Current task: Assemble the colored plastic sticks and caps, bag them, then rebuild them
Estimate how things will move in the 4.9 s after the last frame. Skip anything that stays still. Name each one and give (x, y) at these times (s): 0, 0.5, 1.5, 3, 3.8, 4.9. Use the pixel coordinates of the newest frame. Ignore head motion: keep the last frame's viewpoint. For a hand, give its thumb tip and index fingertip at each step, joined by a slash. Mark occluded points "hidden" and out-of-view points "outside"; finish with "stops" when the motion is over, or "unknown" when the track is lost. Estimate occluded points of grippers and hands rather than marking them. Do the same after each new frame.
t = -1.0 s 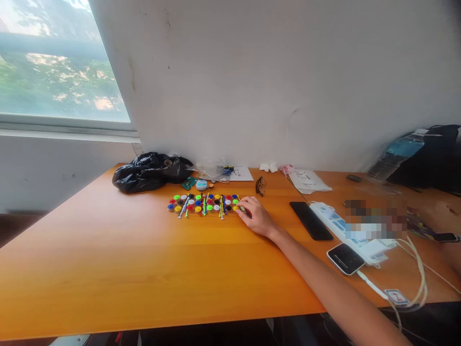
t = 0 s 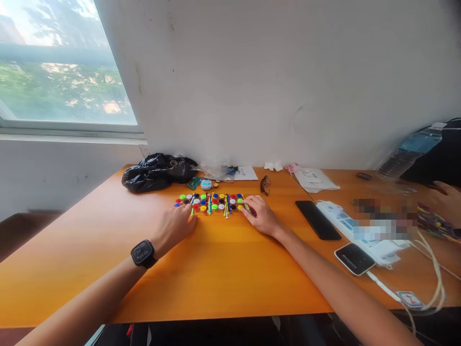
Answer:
green plastic stick: (192, 212) (202, 216) (228, 224) (241, 204) (229, 228) (224, 224)
left hand: (194, 215)/(188, 218) (190, 213)/(187, 219) (222, 236)/(217, 243) (229, 236)/(228, 224) (230, 232)/(231, 230) (219, 229)/(224, 226)
right hand: (243, 209)/(240, 205) (243, 209)/(241, 207) (232, 222)/(220, 214) (244, 208)/(233, 203) (228, 229)/(227, 227) (230, 226)/(228, 228)

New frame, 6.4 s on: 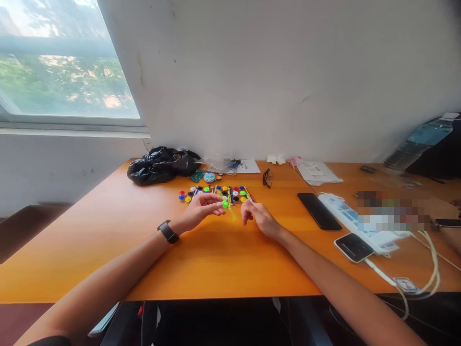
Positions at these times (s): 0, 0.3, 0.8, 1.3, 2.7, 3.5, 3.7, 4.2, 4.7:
green plastic stick: (230, 209) (215, 191) (217, 194) (219, 195) (236, 232) (232, 230) (243, 230) (247, 222) (248, 215)
green plastic cap: (225, 204) (216, 192) (217, 194) (218, 195) (234, 228) (237, 230) (248, 230) (251, 223) (256, 214)
left hand: (223, 205)/(223, 202) (213, 192)/(215, 192) (214, 195)/(215, 190) (214, 196)/(214, 195) (237, 221)/(230, 231) (198, 190)/(197, 186) (202, 195)/(200, 185) (199, 189)/(200, 185) (187, 183)/(187, 183)
right hand: (246, 201)/(245, 224) (244, 202)/(243, 225) (244, 202)/(242, 224) (242, 203)/(242, 224) (231, 220)/(233, 217) (238, 236)/(240, 234) (249, 236)/(249, 231) (251, 228)/(254, 224) (243, 213)/(248, 211)

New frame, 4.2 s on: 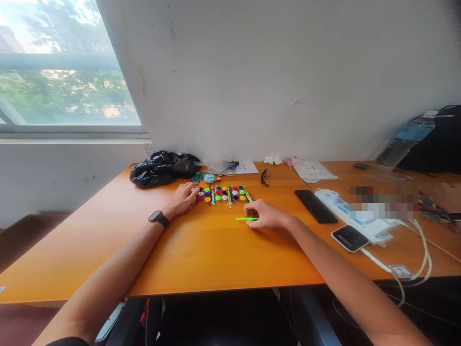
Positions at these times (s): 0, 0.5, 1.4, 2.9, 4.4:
green plastic stick: (247, 219) (247, 212) stops
green plastic cap: (251, 219) (254, 211) (255, 207) (254, 208) (253, 211)
left hand: (199, 189)/(200, 186) (188, 183)/(187, 185) (187, 186)/(185, 189) (186, 183)/(189, 181) (197, 190)/(194, 195)
right hand: (251, 224)/(253, 221) (243, 210)/(247, 208) (243, 204)/(247, 205) (240, 205)/(244, 210) (240, 209)/(243, 213)

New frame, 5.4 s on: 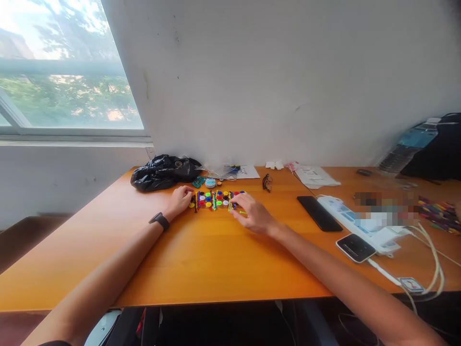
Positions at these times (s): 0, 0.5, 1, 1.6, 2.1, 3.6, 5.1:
left hand: (191, 192)/(193, 193) (195, 193)/(195, 194) (198, 193)/(196, 195) (197, 193)/(195, 195) (196, 193)/(195, 195) (225, 201)/(224, 204) (228, 210)/(228, 204)
right hand: (233, 211)/(230, 205) (213, 193)/(217, 187) (233, 194)/(237, 188) (209, 196)/(215, 188) (207, 195)/(211, 183) (222, 209)/(226, 205) (232, 206)/(229, 209)

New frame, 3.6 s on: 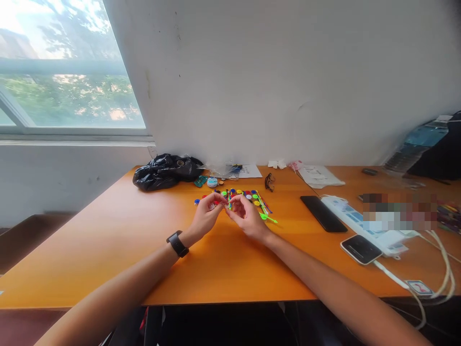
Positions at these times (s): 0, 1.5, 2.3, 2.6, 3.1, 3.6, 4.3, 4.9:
left hand: (227, 201)/(226, 203) (230, 210)/(230, 204) (230, 210)/(231, 208) (230, 210)/(230, 207) (229, 209)/(230, 204) (231, 209)/(230, 204) (228, 202)/(227, 200) (228, 202)/(228, 202)
right hand: (225, 209)/(228, 205) (235, 206)/(231, 208) (234, 207)/(229, 209) (234, 206)/(231, 208) (233, 206)/(231, 209) (238, 204)/(232, 207) unknown

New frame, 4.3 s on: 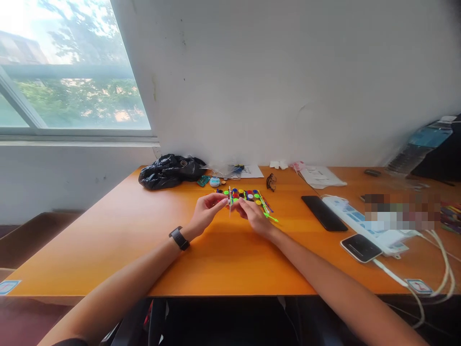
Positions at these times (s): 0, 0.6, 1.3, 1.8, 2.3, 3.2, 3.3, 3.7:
white plastic stick: (230, 199) (232, 202) (232, 204) (230, 206) stops
white plastic cap: (230, 203) (230, 205) (231, 206) (229, 208) (232, 211) (234, 209) (234, 209) (234, 213)
left hand: (230, 201)/(229, 200) (230, 202)/(230, 202) (230, 201)/(228, 209) (230, 201)/(228, 210) (232, 204)/(228, 213) (233, 207)/(231, 213) (234, 206)/(232, 213) (235, 211)/(232, 217)

